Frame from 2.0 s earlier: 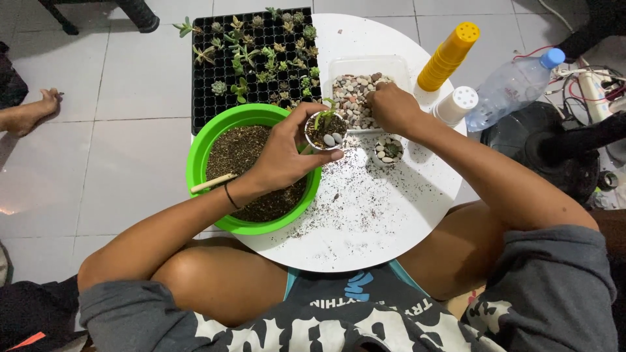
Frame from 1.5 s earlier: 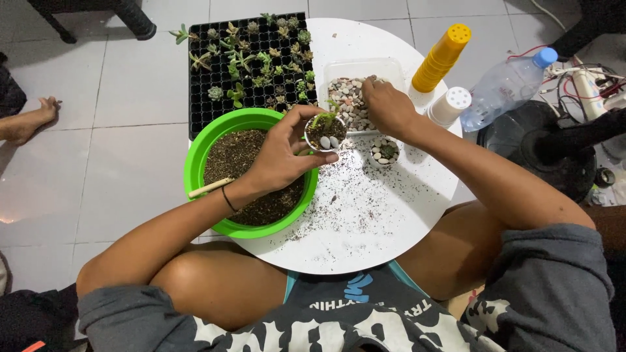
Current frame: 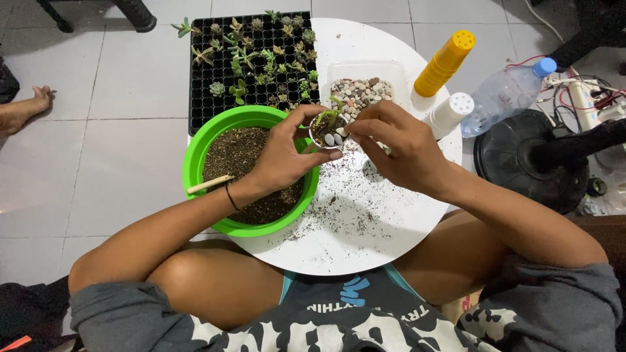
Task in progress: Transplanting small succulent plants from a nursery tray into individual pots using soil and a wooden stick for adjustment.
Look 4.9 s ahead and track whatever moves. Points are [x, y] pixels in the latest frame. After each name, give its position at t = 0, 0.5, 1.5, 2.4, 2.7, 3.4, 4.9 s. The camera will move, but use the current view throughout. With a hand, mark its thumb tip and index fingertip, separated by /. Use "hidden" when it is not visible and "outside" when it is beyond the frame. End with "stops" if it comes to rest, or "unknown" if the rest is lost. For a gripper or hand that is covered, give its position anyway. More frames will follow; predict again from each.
right hand: [356, 133]/[350, 132] [360, 141]/[342, 143] [382, 109]/[363, 97] [366, 117]/[364, 113] [373, 98]/[369, 96] [358, 127]/[354, 120] [344, 143]/[345, 103]

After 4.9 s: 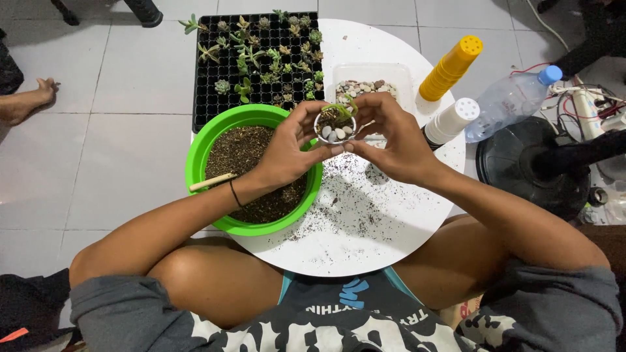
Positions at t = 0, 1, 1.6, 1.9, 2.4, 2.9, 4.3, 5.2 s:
right hand: [349, 145]/[352, 105] [377, 122]/[371, 115] [376, 118]/[372, 116] [376, 104]/[369, 97] [382, 90]/[375, 85] [384, 91]/[378, 79] [384, 111]/[383, 106] [381, 99]/[373, 93]

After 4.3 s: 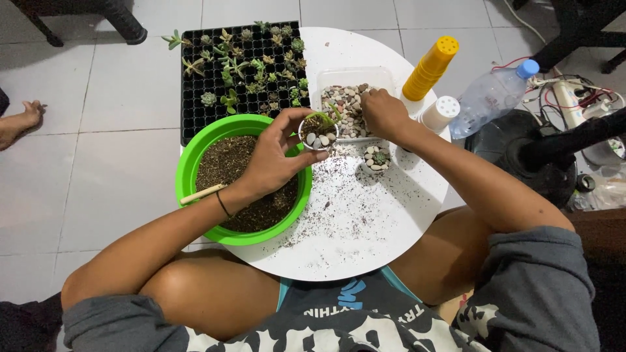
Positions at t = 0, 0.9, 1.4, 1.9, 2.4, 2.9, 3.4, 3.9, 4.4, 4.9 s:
right hand: [370, 114]/[368, 109] [363, 102]/[355, 97] [350, 130]/[350, 118] [346, 129]/[348, 119] [342, 131]/[346, 121] [341, 133]/[344, 122] stops

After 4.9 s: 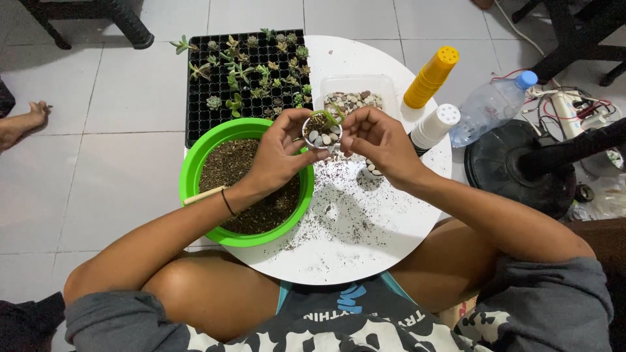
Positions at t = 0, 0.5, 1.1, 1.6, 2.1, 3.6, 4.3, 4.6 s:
cream oval pebble: [326, 139] [323, 140] [316, 140] [317, 140] [317, 141] [313, 136] [317, 138] [318, 139]
right hand: [344, 141]/[343, 126] [337, 148]/[340, 130] [353, 113]/[350, 102] [360, 132]/[349, 121] [359, 129]/[354, 124] [360, 101]/[353, 100] [350, 131]/[348, 128] [347, 131]/[343, 128]

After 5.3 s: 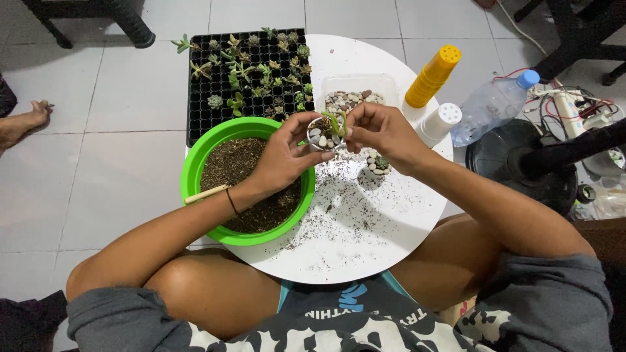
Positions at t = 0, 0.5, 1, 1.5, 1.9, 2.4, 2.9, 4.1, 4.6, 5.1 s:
right hand: [345, 134]/[345, 130] [342, 131]/[339, 125] [335, 138]/[333, 131] [342, 124]/[340, 129] [347, 125]/[342, 120] [345, 130]/[341, 124] [341, 133]/[340, 128] [340, 131]/[340, 126] [349, 121]/[338, 117] [357, 109]/[347, 106]

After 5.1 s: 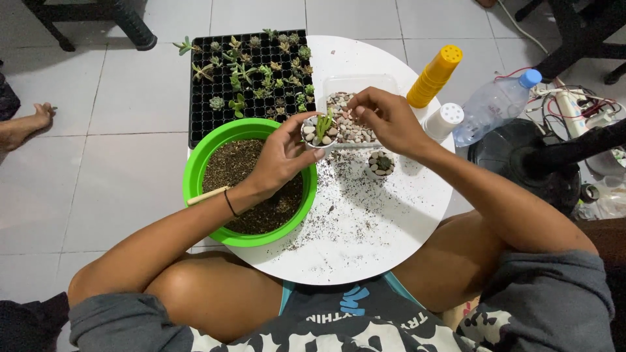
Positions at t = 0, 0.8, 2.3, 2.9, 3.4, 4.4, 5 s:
right hand: [359, 110]/[349, 107] [358, 130]/[355, 128] [347, 136]/[348, 137] [356, 112]/[354, 119] [374, 116]/[364, 115] [375, 122]/[369, 118] [358, 112]/[357, 106]

